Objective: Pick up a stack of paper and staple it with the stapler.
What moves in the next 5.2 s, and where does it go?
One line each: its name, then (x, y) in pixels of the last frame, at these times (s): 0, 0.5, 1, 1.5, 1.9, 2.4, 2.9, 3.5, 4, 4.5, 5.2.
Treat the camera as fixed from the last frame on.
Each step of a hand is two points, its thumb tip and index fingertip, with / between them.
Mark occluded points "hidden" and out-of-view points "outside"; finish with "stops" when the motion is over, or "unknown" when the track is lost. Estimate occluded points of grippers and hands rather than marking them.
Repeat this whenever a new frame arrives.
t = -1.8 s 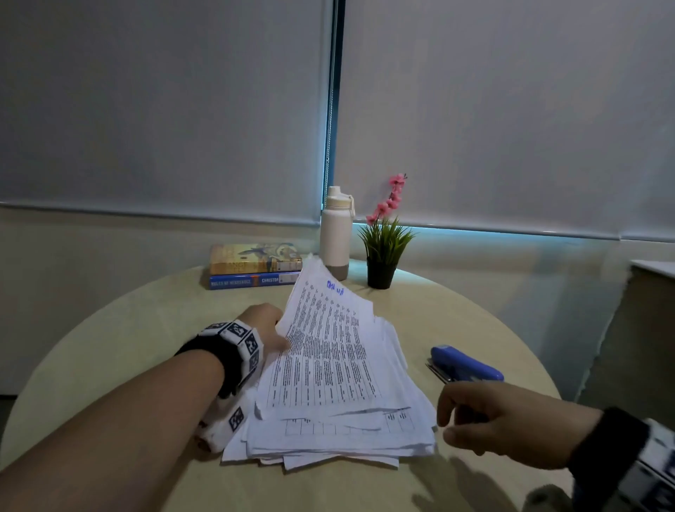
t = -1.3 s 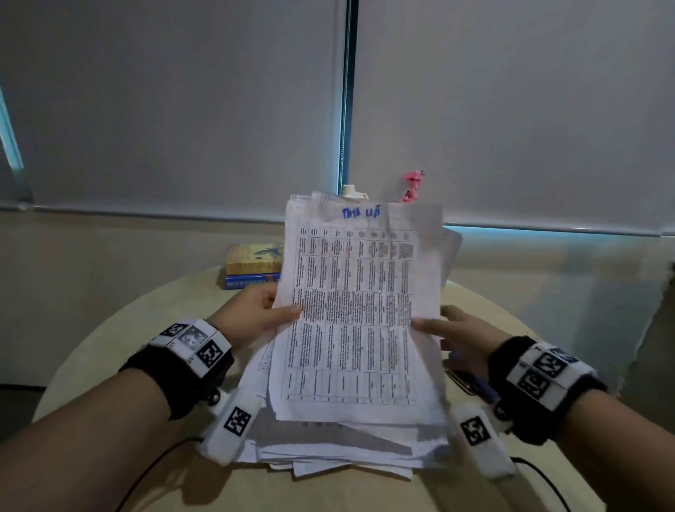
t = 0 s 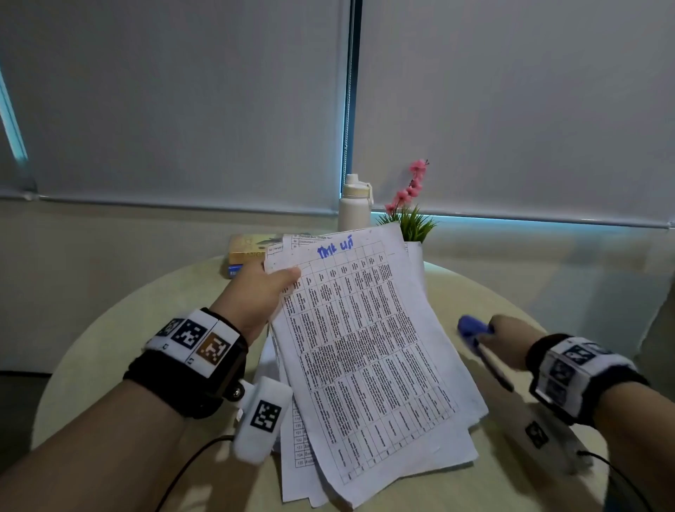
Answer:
paper stack headed "Task List" in blue: (371, 357) (399, 348) (403, 353) (405, 349) (403, 349) (404, 348) (371, 265) (374, 277) (366, 320) (374, 358) (374, 357)
blue stapler: (480, 343) (404, 270) (416, 267) (408, 257) (406, 254) (403, 252) (499, 304) (506, 312) (492, 322) (474, 285) (462, 298)
left hand: (296, 274)/(304, 263) (343, 248)/(357, 242) (356, 254)/(369, 252) (372, 252)/(376, 249) (371, 256)/(387, 259) (369, 257)/(388, 260) (290, 229)/(306, 210) (272, 278)/(278, 250) (370, 239)/(349, 157) (426, 262)/(401, 260) (395, 257)/(401, 246)
right hand: (481, 336)/(494, 346) (400, 290)/(399, 233) (418, 289)/(416, 233) (406, 278)/(414, 227) (401, 272)/(409, 225) (396, 265)/(408, 221) (491, 279)/(476, 287) (506, 295)/(469, 284) (490, 328)/(456, 297) (458, 297)/(461, 265) (453, 305)/(451, 289)

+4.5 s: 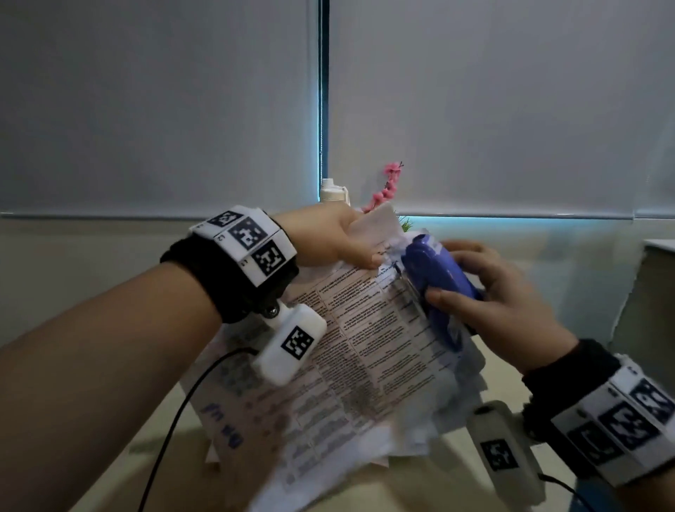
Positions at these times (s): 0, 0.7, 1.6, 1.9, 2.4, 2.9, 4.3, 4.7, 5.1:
paper stack headed "Task List" in blue: (343, 364) (344, 363) (350, 352) (356, 350) (384, 298) (389, 265) (339, 359) (354, 343) (367, 323)
blue stapler: (437, 285) (427, 299) (469, 282) (463, 295) (499, 290) (509, 295) (489, 338) (437, 331) (449, 322)
left hand: (391, 264)/(368, 264) (361, 261)/(367, 250) (331, 277)/(338, 272) (348, 276)/(345, 270) (276, 277)/(267, 265) (281, 291)/(290, 278) (304, 263)/(295, 279) (303, 251)/(309, 256) (311, 296)/(321, 286)
right hand: (421, 298)/(423, 267) (418, 306)/(417, 290) (451, 288)/(454, 269) (446, 307)/(437, 282) (485, 286)/(475, 283) (496, 283)/(480, 280) (473, 337)/(461, 323) (428, 334)/(406, 313) (444, 320)/(420, 303)

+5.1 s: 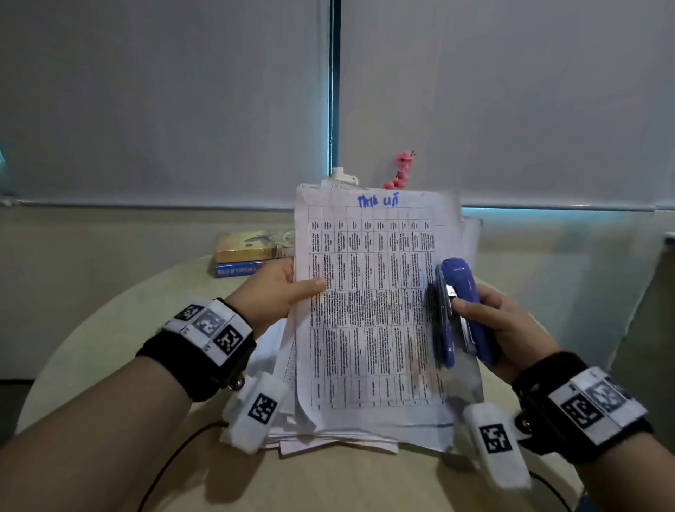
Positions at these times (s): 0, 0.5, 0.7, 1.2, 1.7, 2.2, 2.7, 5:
paper stack headed "Task List" in blue: (378, 311) (360, 305) (368, 314) (358, 322) (377, 344) (373, 351) (378, 368) hidden
blue stapler: (461, 311) (533, 315) (507, 285) (463, 266) (462, 232) (436, 238) (419, 238) hidden
left hand: (322, 284)/(332, 274) (300, 276)/(312, 278) (311, 283)/(321, 282) (372, 219)/(364, 163) (401, 247)/(386, 237) (389, 249)/(382, 247) (387, 262)/(383, 264) unknown
right hand: (457, 308)/(431, 292) (522, 317)/(485, 277) (481, 291)/(454, 260) (440, 281)/(440, 255) (437, 254)/(447, 228) (421, 257)/(432, 228) (406, 253)/(418, 225) unknown

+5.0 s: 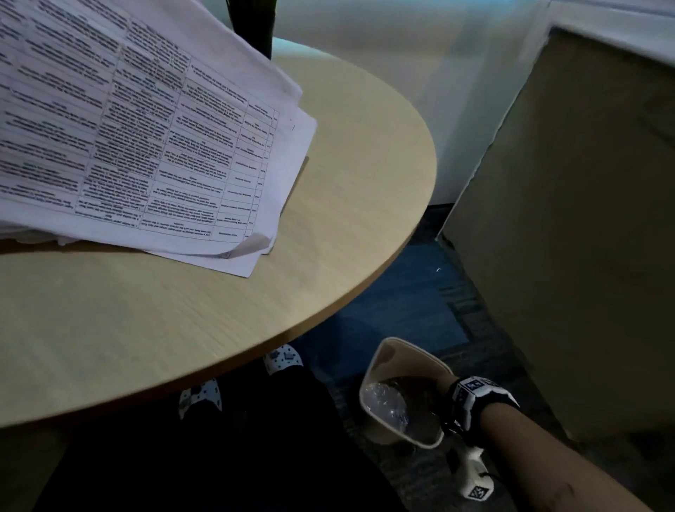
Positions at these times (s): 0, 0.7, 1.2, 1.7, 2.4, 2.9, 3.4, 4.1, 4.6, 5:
paper stack headed "Task List" in blue: hidden (121, 119) (60, 82) outside outside outside outside outside outside outside

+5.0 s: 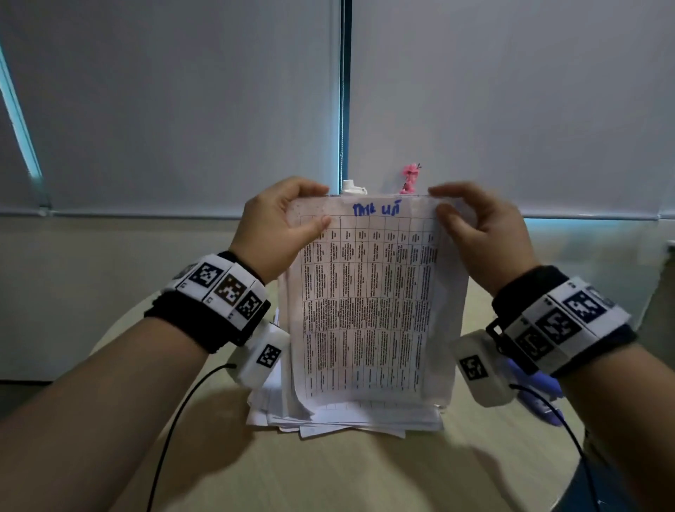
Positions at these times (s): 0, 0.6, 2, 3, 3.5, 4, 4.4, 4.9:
paper stack headed "Task List" in blue: (369, 306) (381, 280) (389, 337) (336, 338) (354, 357) (396, 383) (416, 395) (420, 389)
blue stapler: (536, 389) (536, 389) (536, 389) (536, 389) (509, 302) (415, 190) (382, 210) (382, 208)
left hand: (328, 217)/(328, 187) (339, 252)/(331, 238) (336, 231)/(339, 198) (302, 249)/(307, 257) (318, 274)/(325, 269) (369, 275)/(372, 282) (380, 274)/(371, 287) (374, 288)/(372, 292)
right hand: (439, 207)/(431, 185) (431, 269)/(424, 250) (469, 237)/(483, 200) (480, 298)/(491, 294) (484, 299)/(494, 290) (413, 140)/(416, 149) (374, 158)/(378, 172) (367, 150)/(379, 180)

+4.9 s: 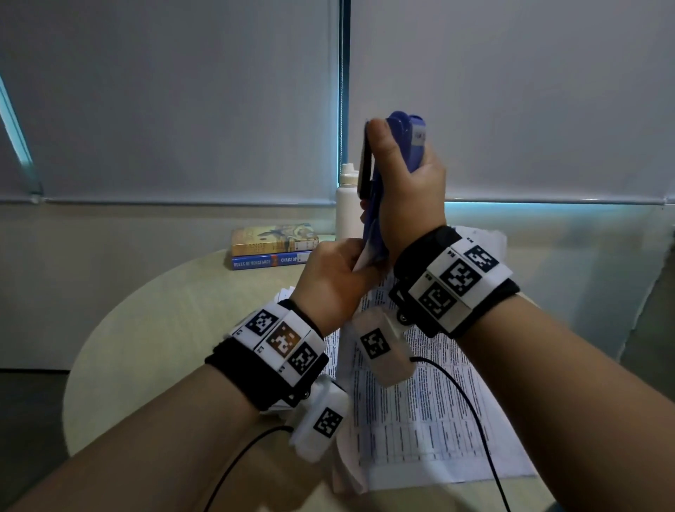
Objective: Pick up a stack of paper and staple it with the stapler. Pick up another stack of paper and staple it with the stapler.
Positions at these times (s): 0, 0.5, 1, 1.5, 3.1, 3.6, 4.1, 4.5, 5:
paper stack headed "Task List" in blue: (422, 375) (367, 349) (327, 341) (358, 316) (145, 336) stops
blue stapler: (388, 179) (507, 183) (506, 362) (506, 367) stops
paper stack headed "ADMIN" in black: hidden hidden hidden hidden hidden hidden hidden (392, 291) (404, 308)
left hand: (376, 272)/(375, 276) (316, 263)/(325, 252) (287, 262)/(294, 257) (295, 249)/(301, 241) unknown
right hand: (369, 121)/(383, 154) (502, 160)/(491, 168) (483, 367)/(502, 356) (424, 307)/(406, 303) unknown

